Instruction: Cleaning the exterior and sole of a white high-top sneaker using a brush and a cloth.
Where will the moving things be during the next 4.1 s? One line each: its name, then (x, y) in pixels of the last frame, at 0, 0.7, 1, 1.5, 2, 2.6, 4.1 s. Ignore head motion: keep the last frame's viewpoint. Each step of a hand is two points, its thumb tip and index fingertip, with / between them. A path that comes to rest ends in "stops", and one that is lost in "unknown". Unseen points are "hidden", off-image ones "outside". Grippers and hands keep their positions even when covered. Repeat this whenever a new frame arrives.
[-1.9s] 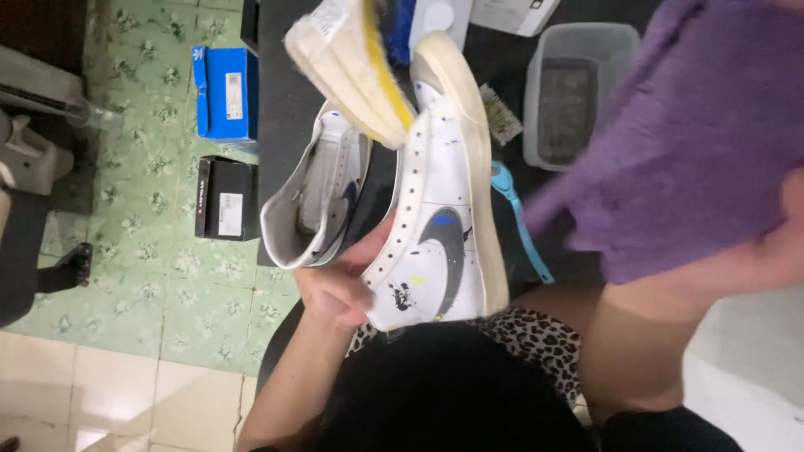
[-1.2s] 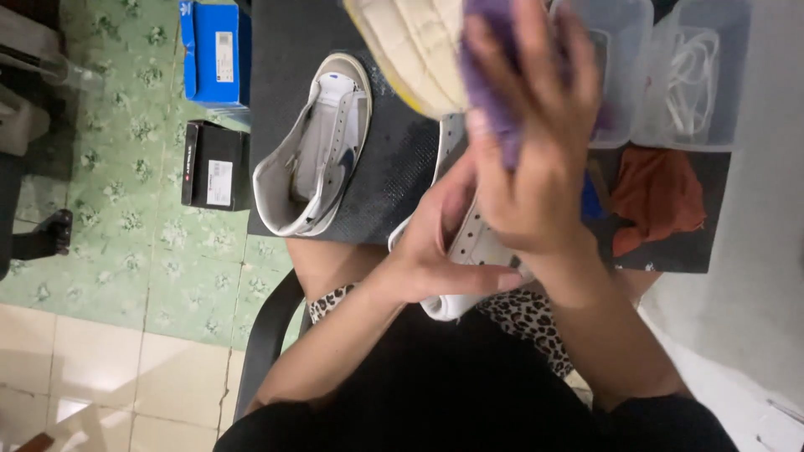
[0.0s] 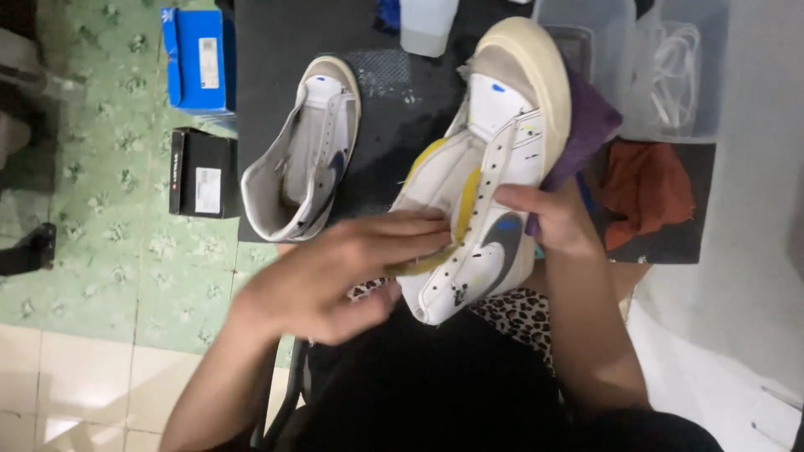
white high-top sneaker: (492, 182) (406, 277) (376, 266) (382, 202) (476, 208) (410, 195) (437, 170)
purple cloth: (584, 126) (485, 172) (461, 185) (522, 214) (567, 149) (430, 145) (486, 121)
left hand: (415, 281)/(459, 249) (393, 120)/(401, 134) (369, 94)/(365, 123) (221, 93)/(233, 142) (398, 257)/(385, 222) (401, 230)/(374, 175) (380, 221)/(374, 183)
right hand: (501, 191)/(499, 137) (472, 207)/(460, 165) (451, 208)/(492, 172) (504, 254)/(502, 228) (548, 180)/(573, 154) (443, 160)/(420, 132) (483, 136)/(476, 98)

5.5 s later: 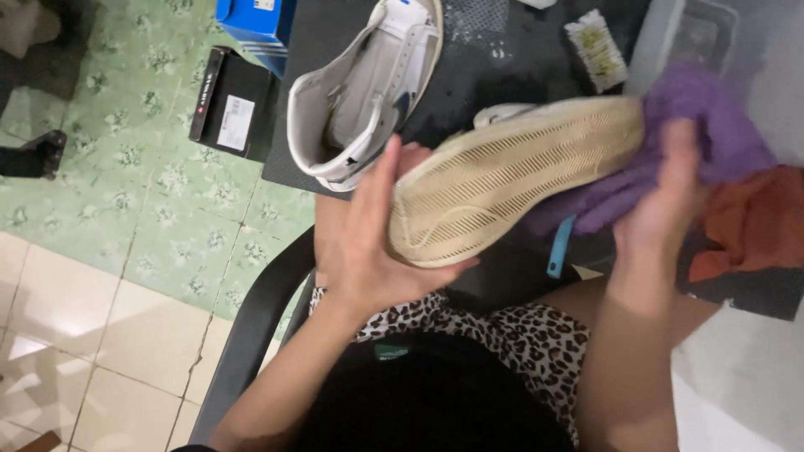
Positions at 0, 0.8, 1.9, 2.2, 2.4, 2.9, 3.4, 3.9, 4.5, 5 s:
white high-top sneaker: (509, 176) (545, 132) (516, 119) (481, 153) (443, 166) (446, 172) (546, 114) (527, 148) (586, 157) (531, 161)
purple cloth: (685, 138) (512, 193) (483, 187) (620, 106) (593, 93) (568, 95) (503, 190) (719, 157) (735, 203) outside
left hand: (480, 257)/(393, 147) (452, 221)/(396, 134) (405, 196)/(349, 112) (439, 242)/(346, 131) (435, 245)/(338, 132) (436, 245)/(348, 135) (443, 228)/(420, 128) (475, 246)/(384, 229) (490, 320)/(414, 191) (454, 319)/(449, 237)
right hand: (677, 134)/(707, 110) (424, 266)/(413, 213) (399, 252)/(375, 217) (589, 113)/(636, 66) (556, 124)/(530, 95) (567, 105)/(581, 68) (433, 249)/(430, 206) (635, 170)/(654, 98) (641, 197)/(624, 131) outside

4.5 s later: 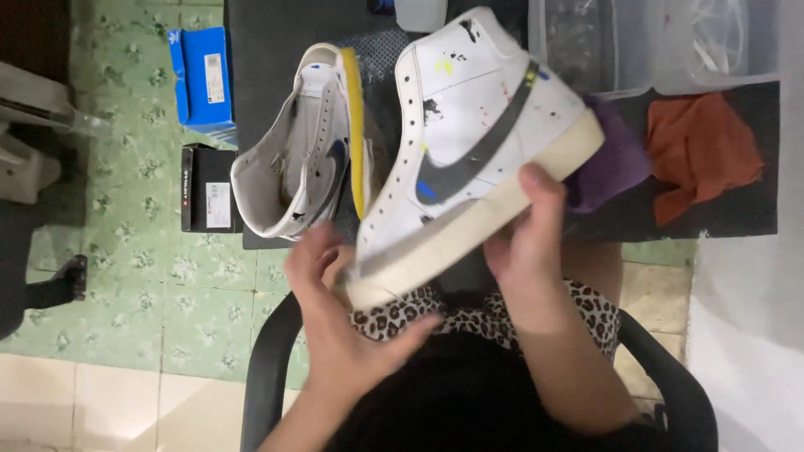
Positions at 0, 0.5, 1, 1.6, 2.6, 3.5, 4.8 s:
white high-top sneaker: (471, 157) (444, 169) (422, 101) (407, 218) (403, 178) (414, 153) (402, 199)
purple cloth: (609, 157) (679, 135) (417, 226) (432, 170) (470, 136) (355, 278) (296, 7)
left hand: (436, 319)/(337, 228) (413, 326)/(400, 254) (366, 210)/(390, 211) (413, 293)/(392, 236) (383, 266)/(346, 225) (384, 272)/(364, 244) (367, 291)/(350, 272)
right hand: (524, 177)/(510, 121) (694, 177)/(709, 111) (399, 300)/(367, 273) (440, 187)/(448, 181) (468, 145)/(460, 133) (361, 250)/(341, 240) (511, 171)/(525, 131)

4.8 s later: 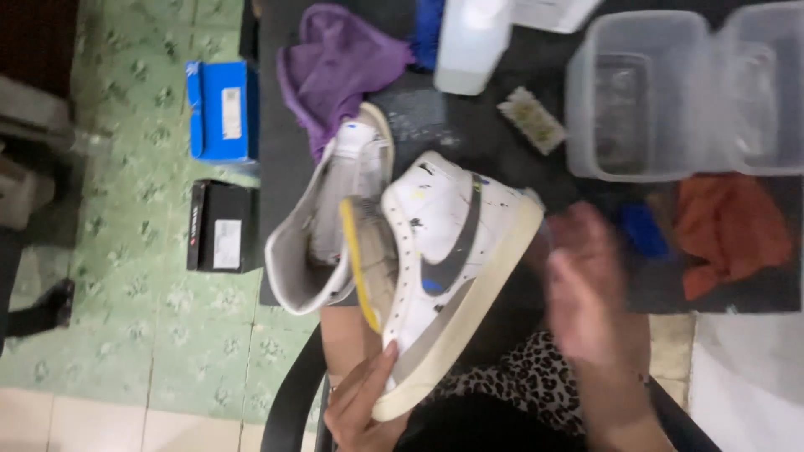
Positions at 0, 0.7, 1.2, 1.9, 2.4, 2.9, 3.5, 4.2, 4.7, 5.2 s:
white high-top sneaker: (446, 270) (516, 252) (468, 288) (483, 243) (473, 213) (507, 171) (449, 161) (414, 231) (390, 239) (388, 216)
purple cloth: (337, 69) (337, 69) (337, 69) (337, 69) (337, 69) (337, 69) (337, 69) (337, 69) (343, 86) hidden
light blue long-handled brush: (558, 295) (558, 295) (558, 295) (544, 233) (567, 220) (541, 316) (513, 263) (554, 240) stops
left hand: (407, 367)/(392, 349) (491, 381)/(465, 320) (553, 402)/(414, 284) (498, 321)/(406, 230) (489, 289)/(409, 203) (534, 264)/(466, 176) (480, 265)/(392, 172) (438, 334)/(344, 253) (431, 332)/(337, 256) (435, 308)/(305, 211)
right hand: (560, 248)/(573, 205) (521, 296)/(497, 305) (479, 357)/(500, 302) (550, 277)/(568, 259) (581, 256)/(569, 247) (586, 335)/(563, 315) (546, 303)/(538, 286) (560, 181)/(545, 171) (334, 101)/(271, 102) unknown

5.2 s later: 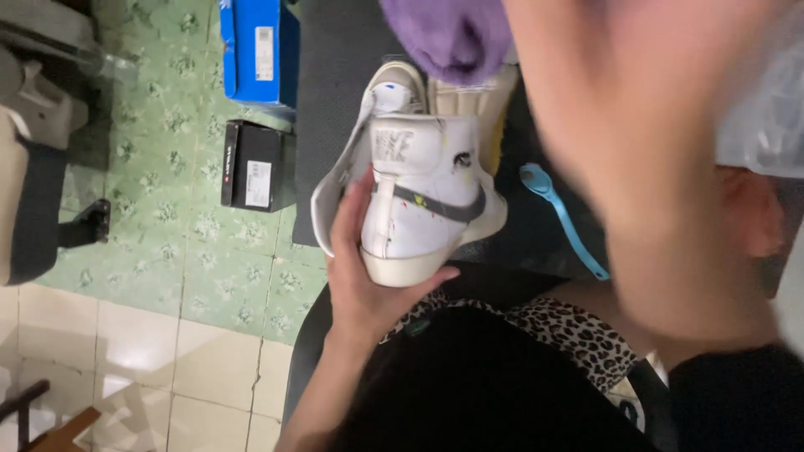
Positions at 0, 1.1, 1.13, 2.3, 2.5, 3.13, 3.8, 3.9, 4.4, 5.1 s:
white high-top sneaker: (425, 195) (456, 169) (456, 170) (557, 201) (532, 140) (517, 195) (486, 184) (491, 178) (483, 188) (431, 142)
purple cloth: hidden (490, 204) (490, 205) (628, 232) (554, 258) (556, 185) (497, 192) (512, 200) (646, 226) (489, 194)
left hand: (454, 273)/(356, 185) (460, 254)/(412, 164) (459, 255)/(410, 164) (543, 316)/(565, 210) (526, 321)/(530, 274) (532, 317)/(496, 218) (487, 268)/(441, 199) (496, 256)/(447, 192) (476, 274)/(438, 212) (512, 262)/(444, 178)

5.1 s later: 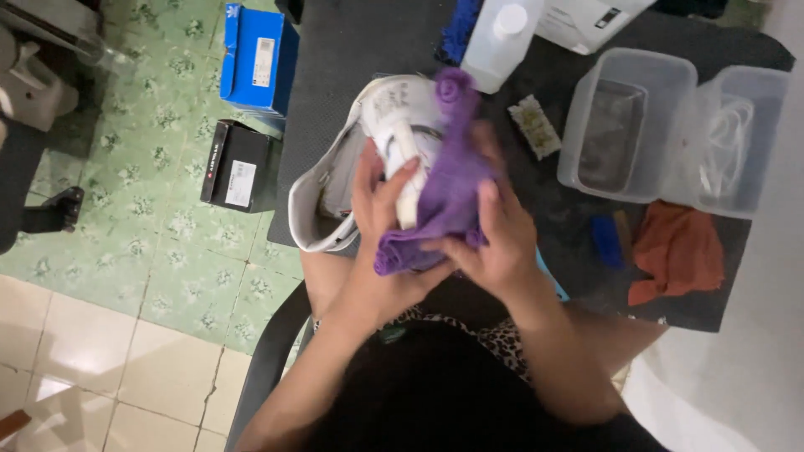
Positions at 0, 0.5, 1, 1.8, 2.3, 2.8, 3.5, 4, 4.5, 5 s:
white high-top sneaker: (402, 138) (393, 147) (414, 148) (412, 151) (411, 194) (425, 229) (441, 231) (471, 201) (522, 220) (528, 228)
purple cloth: (450, 188) (512, 237) (493, 235) (470, 194) (558, 276) outside (386, 21) stops
light blue long-handled brush: (550, 279) (550, 279) (550, 279) (550, 279) (550, 279) (550, 279) (550, 279) (532, 222) (799, 179) (747, 159)
left hand: (469, 261)/(410, 170) (460, 246)/(406, 173) (467, 251)/(434, 175) (491, 299)/(418, 165) (443, 264)/(378, 223) (413, 319)/(383, 231) (430, 305)/(395, 220) (457, 259)/(419, 169) (510, 282)/(483, 191) (515, 288)/(497, 198)
right hand: (444, 233)/(478, 185) (558, 270)/(579, 243) (530, 296)/(462, 224) (433, 251)/(427, 210) (596, 258)/(600, 235) outside (471, 55)/(471, 56) (530, 256)/(538, 246) (777, 229)/(767, 205) (746, 192)/(728, 193)

